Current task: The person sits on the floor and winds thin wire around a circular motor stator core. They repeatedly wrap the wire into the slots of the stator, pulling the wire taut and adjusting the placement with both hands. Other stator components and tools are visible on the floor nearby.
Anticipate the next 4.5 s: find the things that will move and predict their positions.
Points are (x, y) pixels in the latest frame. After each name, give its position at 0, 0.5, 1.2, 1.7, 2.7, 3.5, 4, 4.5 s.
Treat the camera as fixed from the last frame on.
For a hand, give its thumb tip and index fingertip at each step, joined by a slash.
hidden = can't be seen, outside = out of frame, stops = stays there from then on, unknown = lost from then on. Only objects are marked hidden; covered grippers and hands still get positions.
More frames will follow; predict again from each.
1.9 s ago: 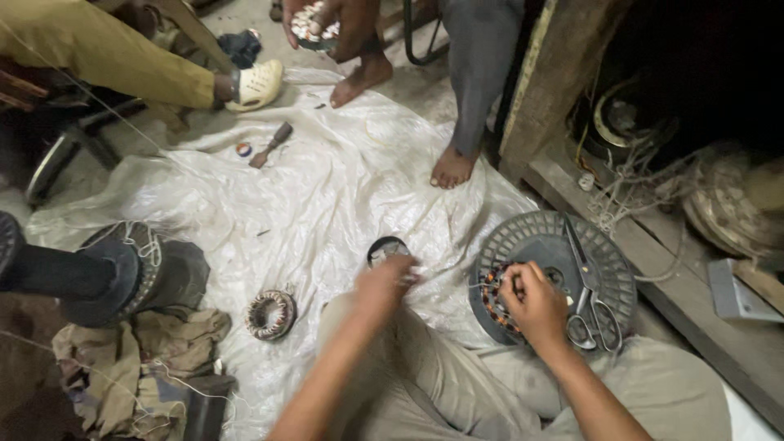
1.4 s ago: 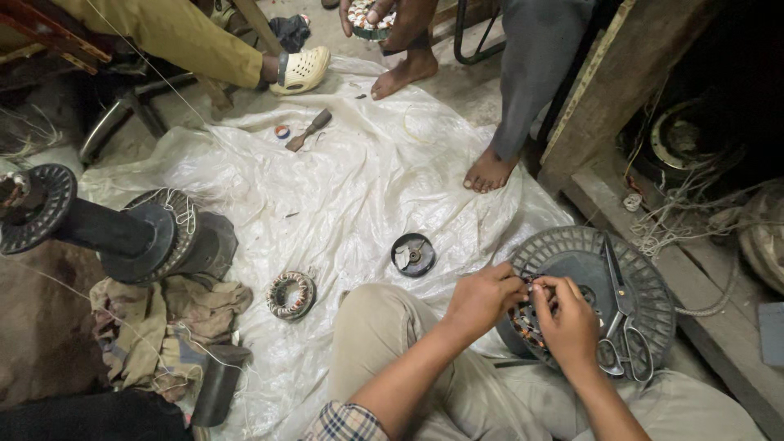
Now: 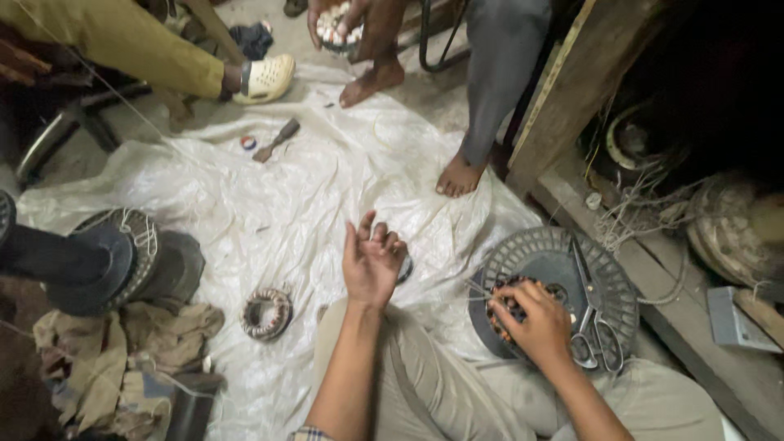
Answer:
thin white binding thread: (475, 288) (486, 289) (568, 256) (560, 250) (513, 261) (493, 263) (488, 292) (511, 278)
left hand: (345, 220)/(371, 212) (342, 220)/(361, 231) (320, 225)/(342, 219) (327, 218)/(347, 216) (412, 266)/(395, 260) (459, 259)/(454, 260) (410, 254)/(386, 236) (496, 293)/(499, 278)
right hand: (494, 300)/(500, 294) (531, 288)/(544, 276) (713, 287)/(698, 291) outside (554, 278)/(552, 265) (512, 294)/(516, 291) (504, 298)/(508, 297) (522, 281)/(524, 277)

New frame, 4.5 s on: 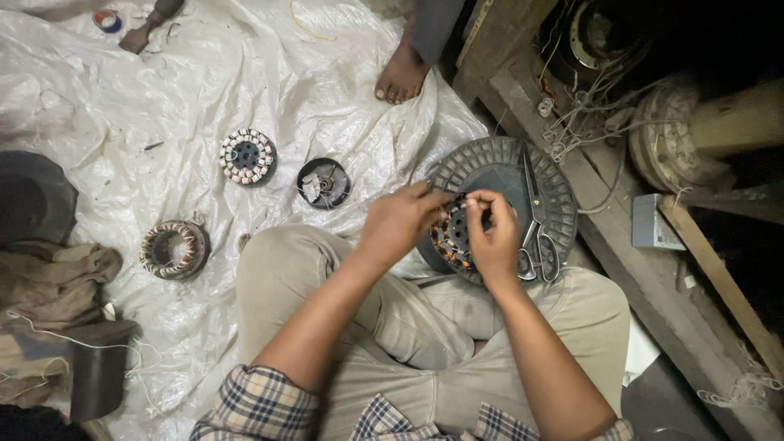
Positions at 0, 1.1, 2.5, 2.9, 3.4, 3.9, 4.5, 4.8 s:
thin white binding thread: (458, 200) (453, 202) (457, 205) (442, 195) (469, 212) (407, 183) (415, 187) (425, 175)
left hand: (442, 217)/(446, 201) (448, 227)/(446, 210) (451, 226)/(450, 204) (433, 184)/(430, 171) (452, 215)/(454, 215) (324, 130)/(334, 120) (306, 131)/(307, 118) (349, 137)/(351, 122)
right hand: (469, 203)/(471, 198) (465, 205)/(468, 200) (461, 218)/(466, 205) (450, 222)/(455, 212) (474, 215)/(485, 197) (472, 220)/(471, 218) (476, 220)/(473, 227) (489, 206)/(484, 209)

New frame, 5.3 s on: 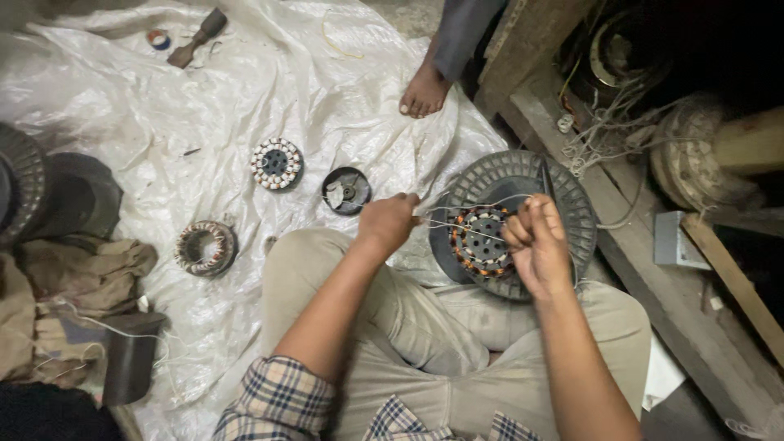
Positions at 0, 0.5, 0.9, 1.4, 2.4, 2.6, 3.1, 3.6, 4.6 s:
thin white binding thread: (472, 206) (541, 210) (565, 200) (574, 176) (452, 237) (459, 235) (480, 229) (477, 223) (475, 225)
left hand: (422, 223)/(414, 204) (421, 204)/(419, 203) (382, 156)/(387, 155) (270, 98)/(287, 33) (235, 204)/(236, 189) (388, 209)/(396, 198) (463, 236)/(466, 230) (467, 235)/(464, 227) (469, 239)/(465, 231)
right hand: (539, 203)/(532, 207) (719, 235)/(704, 251) (780, 269)/(758, 252) (779, 276)/(751, 271) (479, 253)/(478, 242) (489, 236)/(489, 228) stops

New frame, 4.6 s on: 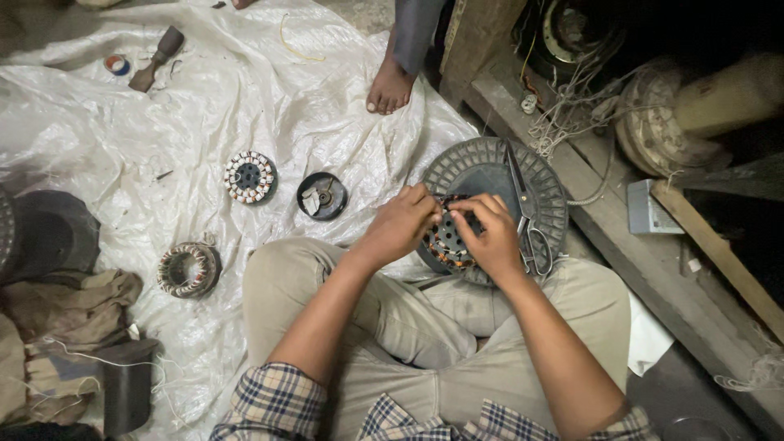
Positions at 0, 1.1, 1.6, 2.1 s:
thin white binding thread: (443, 207) (528, 193) (455, 188) (454, 167)
left hand: (439, 222)/(435, 214) (297, 149)/(331, 174) (168, 175)/(185, 161) (364, 197)/(356, 182)
right hand: (454, 215)/(455, 207) (759, 239)/(719, 227) (587, 177)/(588, 163) (445, 226)/(449, 220)

